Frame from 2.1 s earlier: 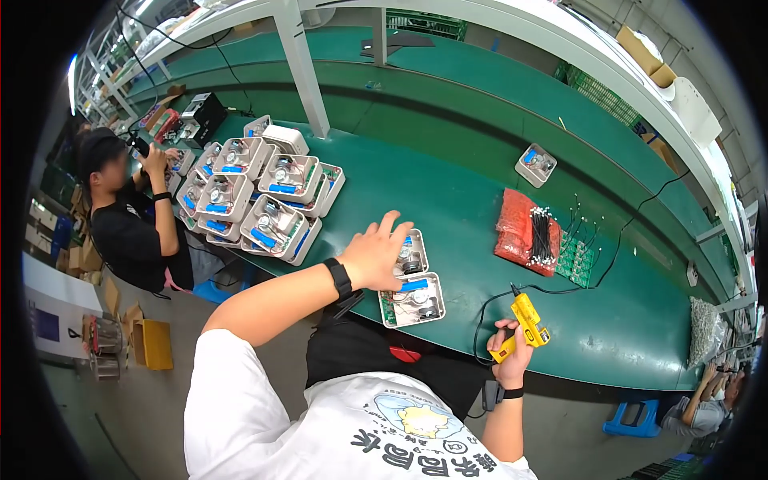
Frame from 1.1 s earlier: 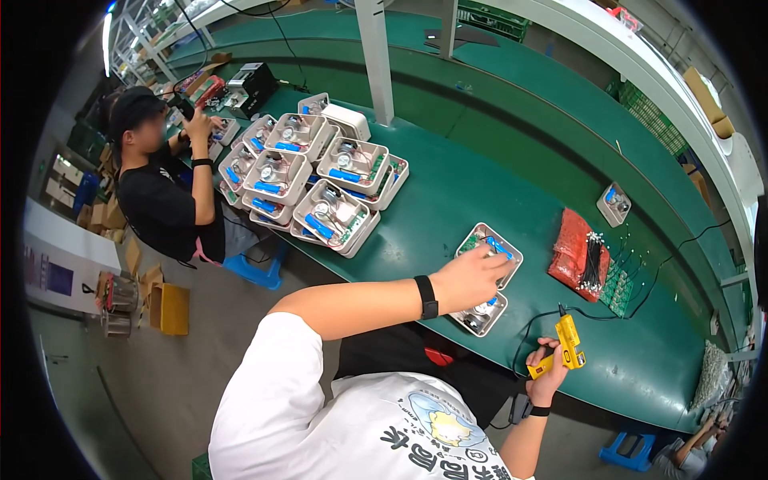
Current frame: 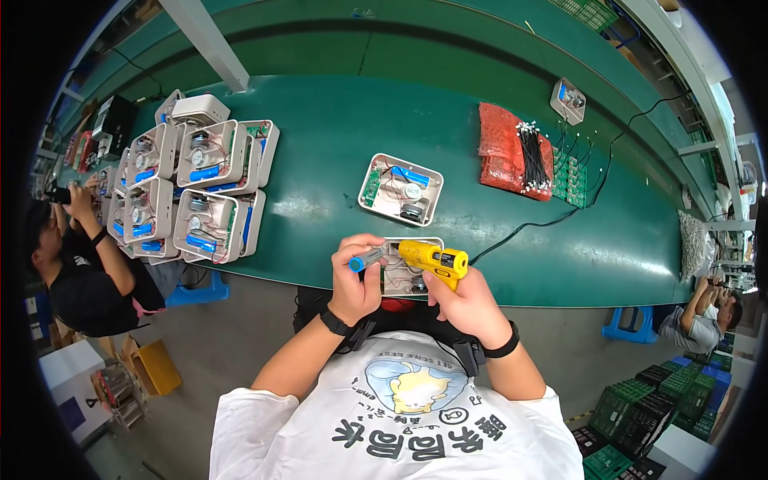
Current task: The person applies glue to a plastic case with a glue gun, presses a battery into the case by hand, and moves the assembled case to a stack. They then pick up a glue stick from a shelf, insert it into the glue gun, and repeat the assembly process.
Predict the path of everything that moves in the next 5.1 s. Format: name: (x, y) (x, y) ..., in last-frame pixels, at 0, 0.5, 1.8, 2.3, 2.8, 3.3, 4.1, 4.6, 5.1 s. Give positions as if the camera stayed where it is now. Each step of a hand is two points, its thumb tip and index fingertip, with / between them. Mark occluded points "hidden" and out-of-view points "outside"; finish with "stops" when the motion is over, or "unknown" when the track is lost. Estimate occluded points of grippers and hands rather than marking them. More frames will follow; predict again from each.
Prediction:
yellow glue gun: (433, 260) (471, 267) (472, 267) (472, 275) (442, 272) (447, 270) (540, 260) (533, 261) (526, 259)
white plastic case with electronics: (410, 269) (410, 269) (413, 266) (408, 263) (401, 264) (402, 265) (429, 281) (491, 104) (609, 80)
blue cylindrical battery: (366, 259) (403, 238) (420, 246) (412, 243) (402, 243) (403, 244) (422, 262) (481, 92) (617, 80)
left hand: (375, 262)/(364, 248) (391, 254)/(387, 238) (394, 245)/(391, 235) (394, 245)/(394, 232) (383, 255)/(395, 230) (383, 257)/(394, 235) (401, 303)/(395, 236) (387, 122)/(359, 81) (397, 68)/(398, 46)
right hand: (425, 278)/(421, 275) (459, 281)/(452, 277) (462, 282)/(457, 272) (462, 290)/(456, 283) (434, 285)/(430, 278) (437, 287)/(433, 285) (533, 266)/(521, 265) (524, 265)/(514, 264) (517, 264)/(509, 260)

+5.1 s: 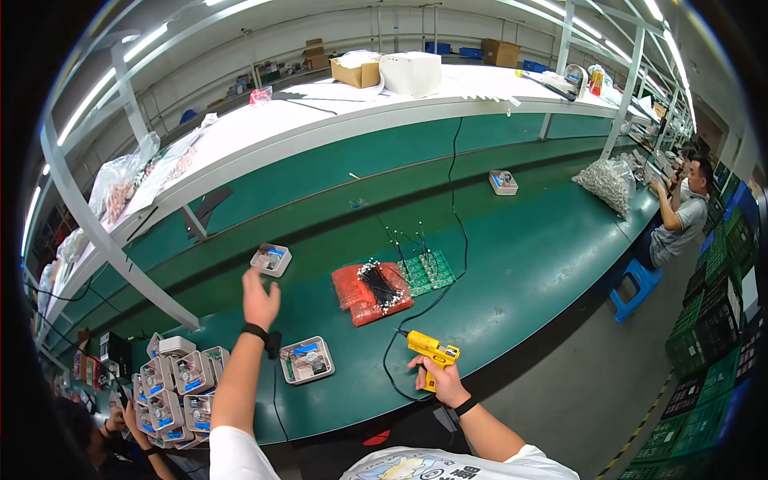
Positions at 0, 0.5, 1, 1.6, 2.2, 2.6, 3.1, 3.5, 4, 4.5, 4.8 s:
yellow glue gun: (431, 352) (342, 374) (291, 389) (284, 385) (306, 392) (314, 386) (317, 375) (286, 366) (307, 366) (319, 359) (366, 348)
translucent glue stick: hidden hidden hidden (462, 100) (399, 312) (302, 356) (354, 348) (328, 366) (346, 366) (404, 335) (443, 365)
left hand: (271, 283)/(263, 269) (374, 393)/(368, 380) (329, 395)/(322, 396) (322, 391)/(317, 395) (347, 400)/(341, 399) (352, 412)/(350, 400) (339, 397)/(337, 389) (321, 380)/(318, 380) (331, 386)/(323, 383) (344, 380)/(335, 376) (353, 396)/(337, 376)
right hand: (425, 360)/(418, 362) (392, 380)/(373, 359) (452, 109)/(460, 106) (466, 105)/(471, 106) (406, 371)/(402, 356) (363, 394)/(352, 386) (348, 335)/(341, 335) (338, 373)/(331, 362) (354, 368)/(351, 363) (350, 401)/(348, 379) (360, 361)/(353, 355)

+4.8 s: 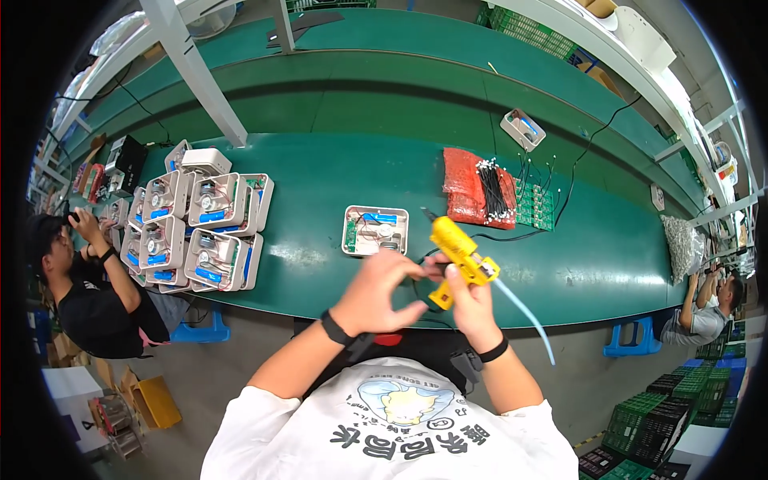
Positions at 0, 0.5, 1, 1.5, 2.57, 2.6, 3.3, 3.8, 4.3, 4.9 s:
yellow glue gun: (462, 254) (485, 268) (482, 274) (475, 274) (416, 295) (415, 296) (451, 301) stops
white plastic case with electronics: (376, 232) (388, 287) (388, 297) stops
blue cylindrical battery: (380, 218) (391, 272) (396, 281) (397, 280) (359, 265) (359, 265) (395, 271) (402, 279) stops
translucent glue stick: (532, 317) (559, 302) (546, 304) (540, 302) (518, 322) (517, 326) (547, 331) (550, 319) (542, 322) (541, 321)
left hand: (416, 300)/(414, 270) (384, 308)/(376, 278) (380, 283)/(376, 279) (380, 287)/(382, 277) (367, 278)/(353, 263) (366, 277)/(353, 262) (386, 278)/(388, 265) (390, 282)/(389, 275) (385, 282)/(389, 268) (382, 280)/(383, 275)
right hand: (450, 267)/(439, 253) (477, 279)/(462, 276) (475, 285)/(460, 286) (471, 285)/(457, 287) (411, 309)/(409, 299) (410, 309)/(409, 298) (444, 313)/(445, 305) (447, 315)/(446, 313) (442, 310)/(440, 303) (444, 315)/(443, 305)

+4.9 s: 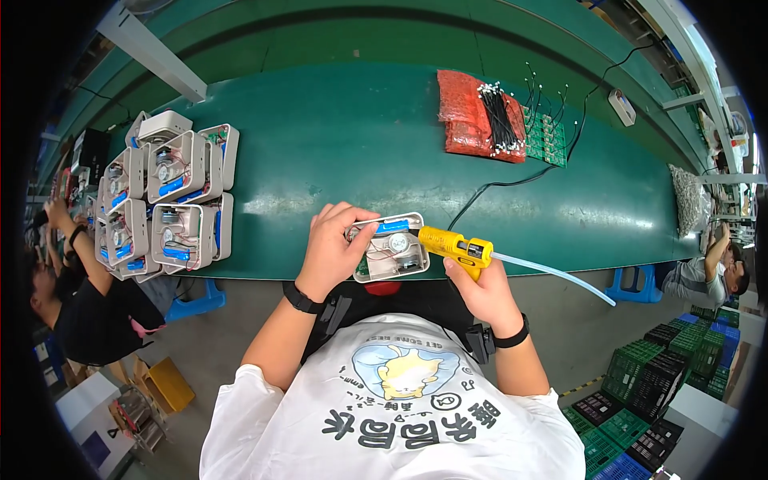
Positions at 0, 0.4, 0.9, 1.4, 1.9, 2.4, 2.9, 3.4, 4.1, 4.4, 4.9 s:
yellow glue gun: (456, 248) (459, 251) (424, 250) (416, 240) (507, 225) stops
white plastic case with electronics: (389, 247) (389, 249) (385, 248) (381, 249) (318, 146) outside stops
blue cylindrical battery: (392, 227) (385, 229) (377, 226) (364, 231) (302, 137) outside stops
translucent glue stick: (558, 272) (567, 286) (541, 264) (537, 264) (560, 265) (564, 267) (563, 269) (563, 270) (557, 274) stops
white plastic case with electronics: (121, 179) (121, 179) (121, 179) (121, 179) (121, 179) (121, 179) (123, 181) (120, 176) (379, 209) (383, 214) (381, 228)
white plastic case with electronics: (125, 233) (125, 233) (125, 233) (125, 233) (125, 233) (125, 233) (134, 224) (130, 220) (316, 216) (328, 224) (350, 186)
blue cylindrical battery: (119, 198) (119, 198) (119, 198) (119, 198) (119, 198) (119, 198) (126, 194) (124, 186) (357, 193) (366, 211) (372, 210)
left hand: (374, 226)/(375, 219) (369, 233)/(379, 219) (363, 242)/(381, 219) (366, 252)/(369, 214) (346, 188)/(307, 148) (212, 195)/(206, 190) (125, 204)/(120, 187) (124, 201)/(119, 195) (343, 227)/(344, 227) (351, 223)/(357, 196) (353, 213)/(357, 148)
right hand: (448, 263)/(446, 251) (449, 266)/(448, 252) (419, 267)/(416, 253) (411, 257)/(410, 242) (500, 231)/(489, 231) (506, 225)/(494, 225) (500, 223)/(490, 224) stops

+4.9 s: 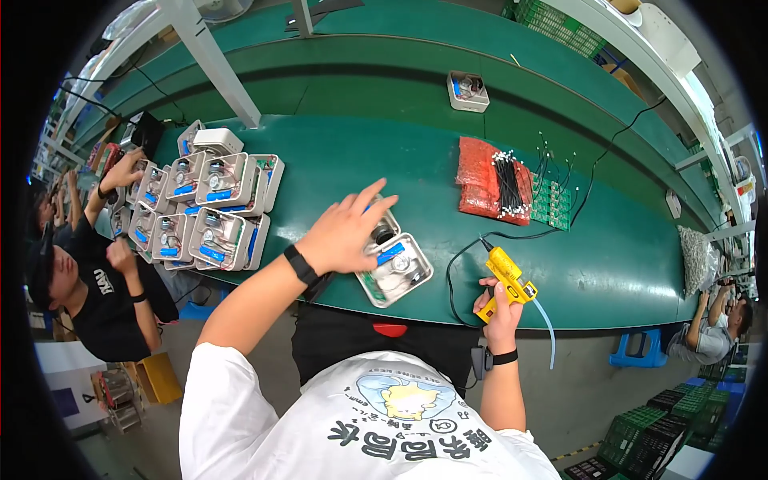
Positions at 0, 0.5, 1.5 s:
yellow glue gun: (508, 277) (509, 277) (494, 284)
white plastic case with electronics: (395, 270) (388, 270) (397, 287)
left hand: (373, 254)/(383, 197) (379, 263)/(374, 256) (389, 273)/(381, 259)
right hand: (499, 283)/(490, 280) (499, 284)/(490, 281) (486, 292)/(478, 287)

